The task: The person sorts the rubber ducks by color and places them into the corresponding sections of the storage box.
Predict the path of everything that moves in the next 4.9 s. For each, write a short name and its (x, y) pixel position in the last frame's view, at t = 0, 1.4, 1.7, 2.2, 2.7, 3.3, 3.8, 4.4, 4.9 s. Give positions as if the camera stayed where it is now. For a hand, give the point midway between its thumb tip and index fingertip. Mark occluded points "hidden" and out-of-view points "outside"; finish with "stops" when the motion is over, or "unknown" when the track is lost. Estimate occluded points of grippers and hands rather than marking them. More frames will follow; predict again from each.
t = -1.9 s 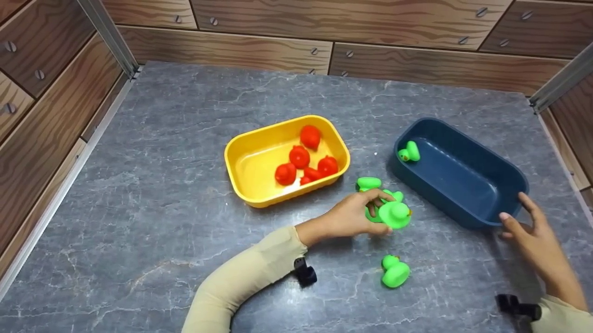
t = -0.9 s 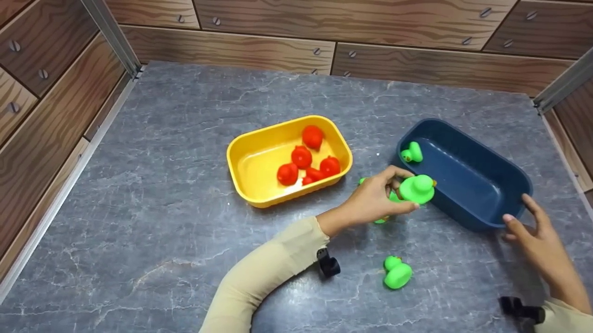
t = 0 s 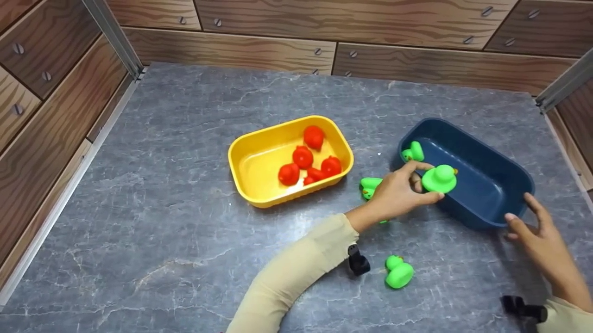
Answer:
green rubber duck: (440, 179) (445, 174) (446, 175) (416, 164) stops
green rubber duck: (384, 221) (384, 221) (384, 221) (384, 221) (384, 221) (384, 221) (384, 221) (377, 210) (377, 209)
left hand: (442, 186) (448, 182) (449, 181) (447, 177) (436, 186) (415, 199) (400, 210) (393, 213) (392, 215)

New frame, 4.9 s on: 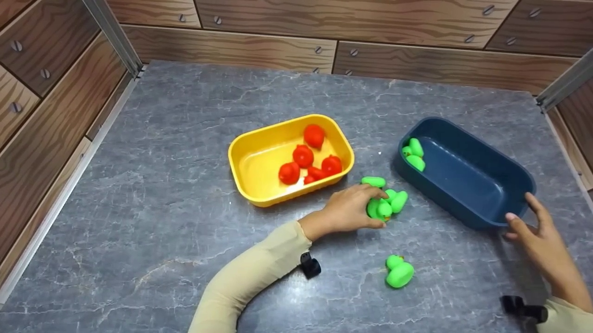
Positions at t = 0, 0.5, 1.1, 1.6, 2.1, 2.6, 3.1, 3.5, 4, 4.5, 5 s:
green rubber duck: (379, 209) (379, 212) (381, 215) (381, 219) (381, 219) (381, 219) (383, 217) (389, 215) (397, 206) (406, 197) (421, 190)
left hand: (392, 214) (390, 215) (387, 218) (387, 221) (386, 223) (386, 222) (388, 221) (392, 219) (399, 210) (409, 202) (424, 194)

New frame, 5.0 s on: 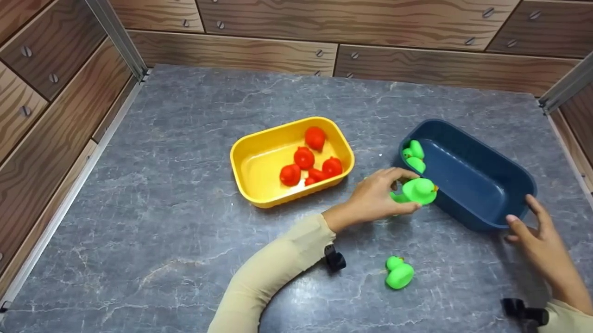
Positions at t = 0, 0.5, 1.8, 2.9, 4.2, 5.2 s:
green rubber duck: (420, 191) (436, 184) (453, 173) (472, 198) stops
left hand: (424, 196) (442, 189) (459, 180) (460, 178) (420, 181) (410, 201)

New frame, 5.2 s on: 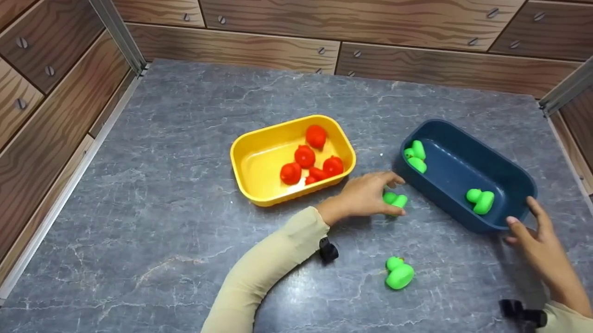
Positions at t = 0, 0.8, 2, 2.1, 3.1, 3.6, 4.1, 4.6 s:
green rubber duck: (397, 201) (395, 203) (397, 205) (397, 206) (406, 199) (412, 190) (423, 183) (441, 174)
left hand: (410, 202) (406, 207) (406, 212) (407, 212) (414, 205) (417, 195) (427, 188) (444, 178)

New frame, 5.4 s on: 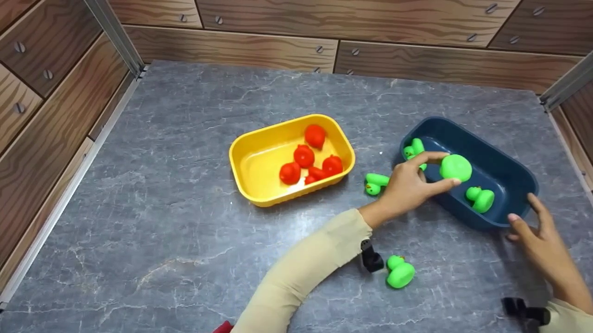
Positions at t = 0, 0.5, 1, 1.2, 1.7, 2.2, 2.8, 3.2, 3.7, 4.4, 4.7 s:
green rubber duck: (455, 168) (456, 166) (448, 169) (447, 168) (445, 171) (450, 175) (468, 170) stops
left hand: (457, 173) (458, 171) (451, 172) (450, 172) (450, 174) (455, 178) (457, 183) (453, 184) (452, 193) (462, 191) (459, 196)

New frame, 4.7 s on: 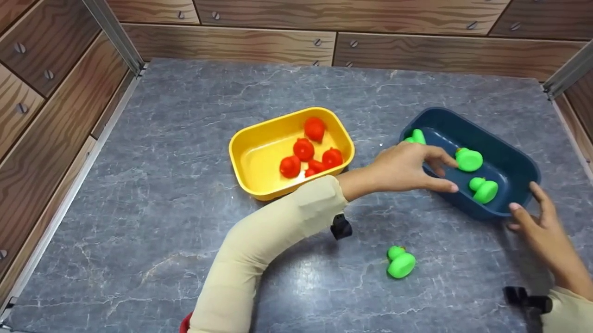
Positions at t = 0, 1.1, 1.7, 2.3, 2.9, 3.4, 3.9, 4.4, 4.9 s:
green rubber duck: (401, 263) (401, 263) (401, 263) (402, 262) (401, 262) (412, 257) (427, 247) (446, 223) (453, 196)
left hand: (459, 185) (425, 244) (415, 256) (409, 263) (407, 264) (416, 260) (429, 247) (447, 224) (451, 198)

